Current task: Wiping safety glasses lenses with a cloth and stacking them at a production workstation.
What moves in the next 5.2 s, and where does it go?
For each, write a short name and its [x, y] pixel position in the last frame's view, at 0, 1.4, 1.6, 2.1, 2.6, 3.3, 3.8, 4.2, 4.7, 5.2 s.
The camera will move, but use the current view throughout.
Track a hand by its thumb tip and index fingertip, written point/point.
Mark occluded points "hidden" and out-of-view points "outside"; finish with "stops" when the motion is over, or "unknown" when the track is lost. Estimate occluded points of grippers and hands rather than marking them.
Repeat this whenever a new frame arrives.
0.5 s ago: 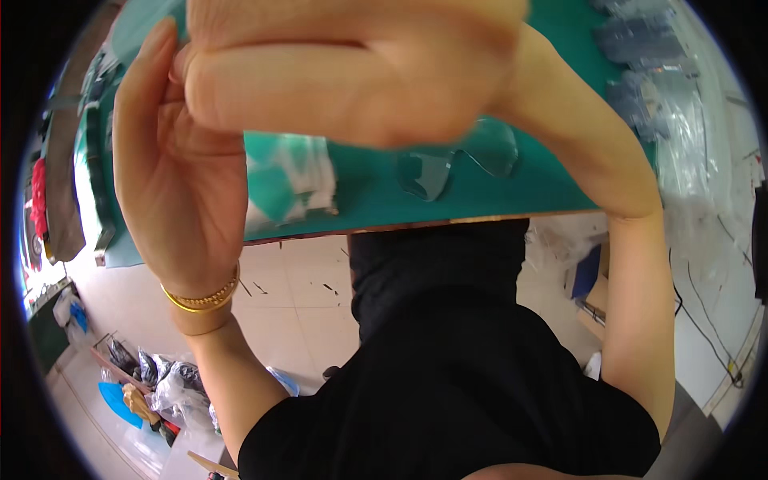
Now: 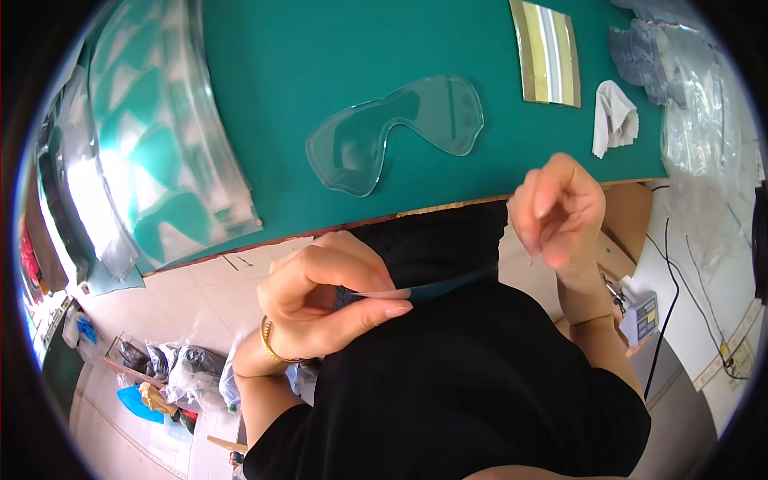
thin clear lens-shaped film: [430, 287] [395, 113] [393, 113] [394, 112] [392, 114] [386, 106] [391, 101] [385, 106] [373, 114] [368, 118]
gold and silver rectangular pressing tool: [546, 53] [546, 53] [546, 53] [546, 53] [546, 53] [489, 93] [531, 90] [456, 90] [422, 80] [410, 76]
left hand: [402, 308]/[372, 288] [314, 161]/[271, 135] [315, 161]/[269, 135] [314, 160]/[269, 134] [313, 160]/[271, 135] [320, 149]/[278, 122] [324, 145]/[288, 120] [323, 146]/[285, 118] [321, 147]/[282, 119] [328, 148]/[285, 119]
right hand: [548, 263]/[541, 186] [477, 97]/[484, 114] [477, 99]/[484, 113] [474, 101]/[481, 114] [470, 105]/[477, 115] [493, 94]/[532, 68] [545, 89]/[580, 74] [459, 112]/[489, 70] [425, 98]/[453, 65] [421, 73]/[457, 39]

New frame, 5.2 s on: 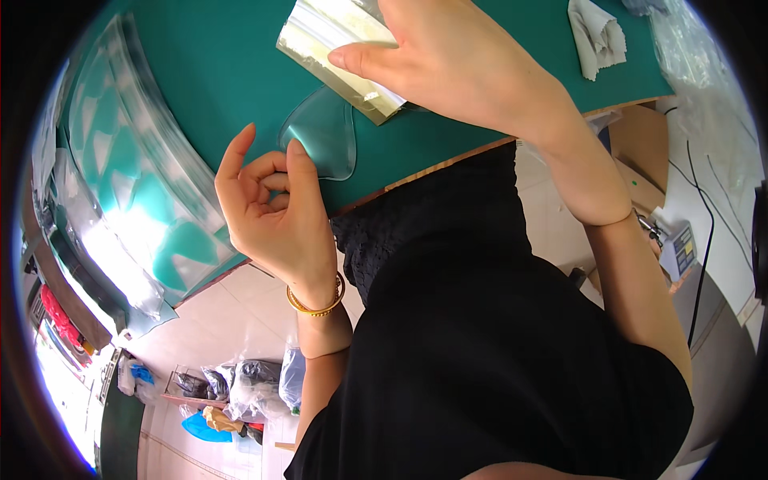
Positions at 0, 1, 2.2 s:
thin clear lens-shaped film: [330, 104] [317, 131] [319, 98]
gold and silver rectangular pressing tool: [348, 52] [320, 75] [344, 54]
left hand: [299, 146]/[251, 132] [285, 186]/[230, 168] [316, 144]/[263, 103]
right hand: [354, 45]/outside [331, 81]/[343, 21] [340, 49]/[376, 5]

